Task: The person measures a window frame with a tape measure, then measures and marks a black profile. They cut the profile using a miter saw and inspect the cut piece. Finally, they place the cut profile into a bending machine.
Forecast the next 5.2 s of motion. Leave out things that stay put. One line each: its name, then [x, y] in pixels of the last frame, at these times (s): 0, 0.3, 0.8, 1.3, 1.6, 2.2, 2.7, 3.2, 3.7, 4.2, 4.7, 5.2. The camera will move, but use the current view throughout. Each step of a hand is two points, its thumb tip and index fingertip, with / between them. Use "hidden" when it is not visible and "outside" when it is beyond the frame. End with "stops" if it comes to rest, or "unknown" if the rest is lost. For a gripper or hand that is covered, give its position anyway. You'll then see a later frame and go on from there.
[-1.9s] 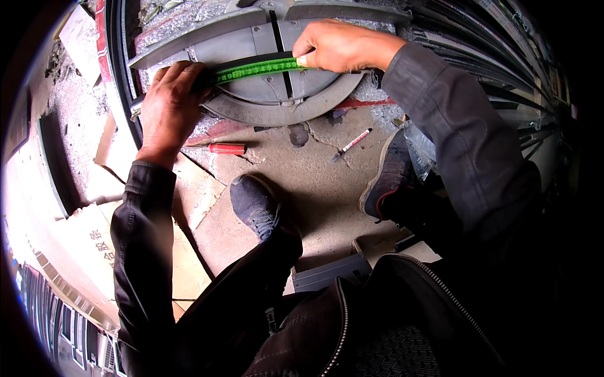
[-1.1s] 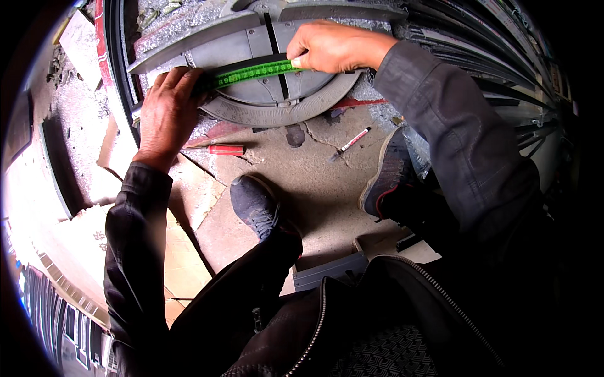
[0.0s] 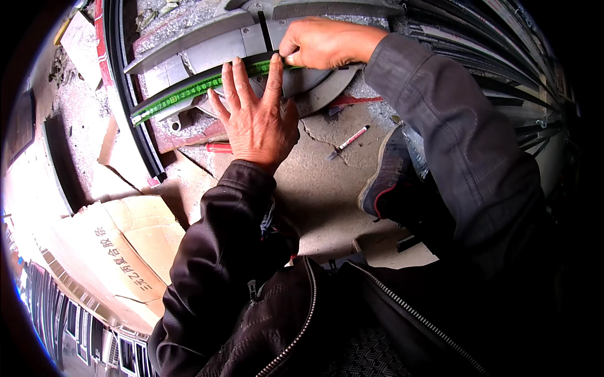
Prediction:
green tape measure with black case: [219, 82] [218, 82] [220, 81] [219, 81] [228, 78] [234, 74] [225, 79] stops
white marker pen: [349, 141] [349, 141] [349, 141] [349, 141] [349, 141] [348, 141] [359, 123] [318, 116] [347, 98] [312, 21] [301, 26] [299, 27]
right hand: [289, 63]/[296, 59] [289, 63]/[294, 59] [288, 63]/[299, 60] [294, 61]/[297, 57] [322, 25]/[324, 19] [346, 136]/[352, 143] [353, 119]/[361, 116] [304, 118]/[309, 110] [327, 90]/[335, 91] [299, 26]/[300, 25] [290, 34]/[292, 31] [289, 39]/[292, 31]

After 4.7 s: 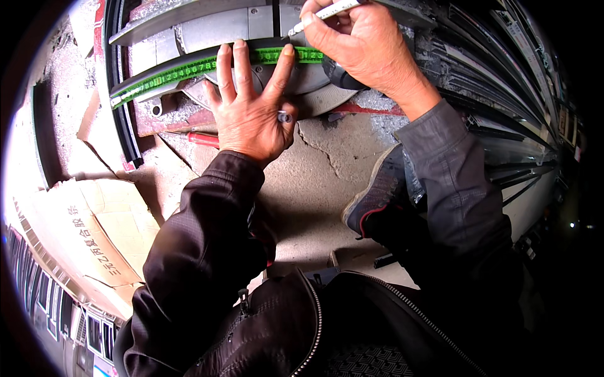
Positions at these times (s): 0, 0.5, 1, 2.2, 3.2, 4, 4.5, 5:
white marker pen: [327, 13] [323, 14] [322, 15] [320, 15] [372, 82] [310, 121] [376, 125] [349, 127]
right hand: [308, 22]/[311, 19] [305, 28]/[310, 19] [303, 30]/[310, 21] [302, 23]/[309, 25] [346, 79]/[350, 76] [294, 121]/[301, 114] [377, 118]/[372, 124] [362, 89]/[383, 75]

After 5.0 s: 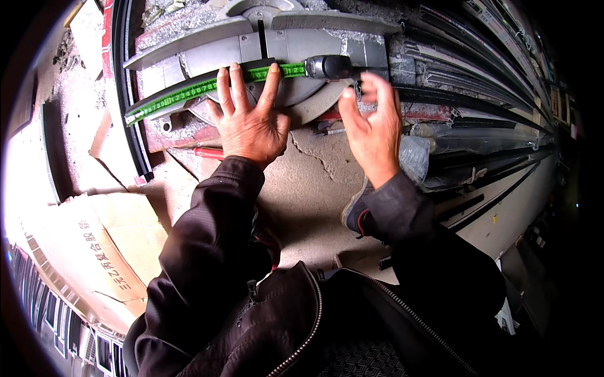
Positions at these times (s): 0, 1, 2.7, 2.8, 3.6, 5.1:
green tape measure with black case: [219, 83] [265, 143] [238, 167] stops
short black profile: [197, 80] [197, 80] [372, 30] [371, 29] [354, 46] [205, 58]
left hand: [279, 115]/[278, 67] [225, 137]/[221, 104] [225, 127]/[219, 95] [224, 127]/[220, 97] [222, 118]/[219, 92] [145, 84]/[144, 82]
right hand: [341, 95]/[359, 81] [308, 139]/[317, 126] [354, 17]/[358, 24] [349, 20]/[356, 25] [335, 39]/[336, 40] [234, 49]/[228, 61]

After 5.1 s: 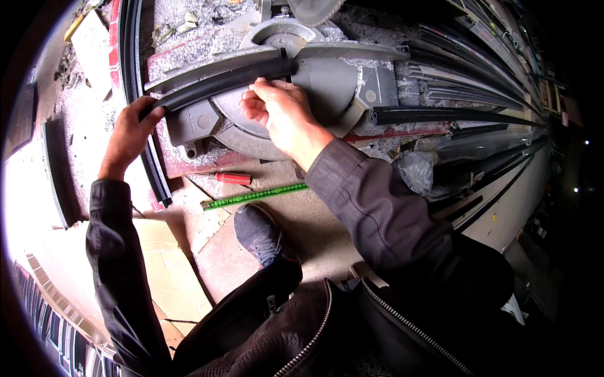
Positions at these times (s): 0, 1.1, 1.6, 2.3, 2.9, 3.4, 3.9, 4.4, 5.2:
miter saw head with teal handle: [316, 9] [316, 9] [313, 2] [402, 74] [403, 87] stops
left hand: [162, 110]/[159, 107] [165, 100]/[154, 100] [163, 101]/[155, 99] [164, 102]/[153, 95] [166, 99]/[150, 83] stops
right hand: [256, 77]/[250, 88] outside unknown

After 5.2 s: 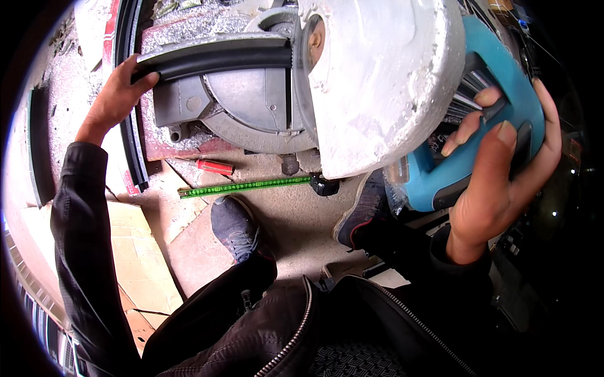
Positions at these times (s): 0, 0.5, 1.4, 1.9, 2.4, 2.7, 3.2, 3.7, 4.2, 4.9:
miter saw head with teal handle: [416, 96] [418, 92] [408, 93] [406, 94] [406, 94] [406, 95] [404, 95] [402, 95] [402, 95] [410, 90]
right hand: [500, 124]/[528, 80] [508, 111]/[529, 71] [498, 128]/[528, 85] [495, 131]/[528, 86] [495, 132]/[528, 88] [495, 129]/[526, 85] [494, 130]/[527, 88] [492, 130]/[528, 90] [493, 128]/[527, 89] [469, 128]/[518, 94]

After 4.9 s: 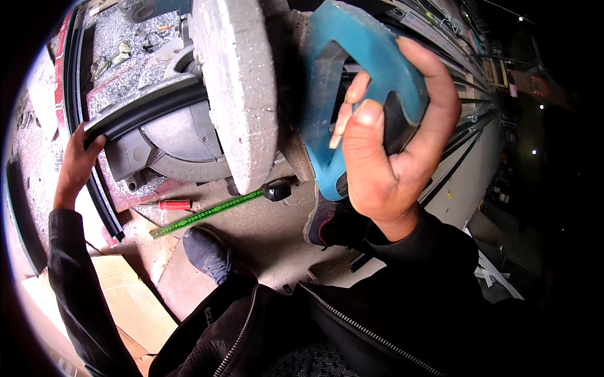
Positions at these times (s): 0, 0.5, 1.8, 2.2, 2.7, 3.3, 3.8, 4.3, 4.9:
miter saw head with teal handle: [281, 94] [278, 102] [273, 109] [273, 110] [272, 111] [270, 113] [269, 114] [268, 115] [265, 117]
right hand: [360, 104]/[406, 46] [354, 118]/[393, 60] [345, 130]/[383, 81] [343, 132]/[382, 83] [340, 136]/[379, 90] [335, 141]/[374, 95] [332, 144]/[371, 100] [329, 147]/[368, 106] [325, 152]/[362, 116]

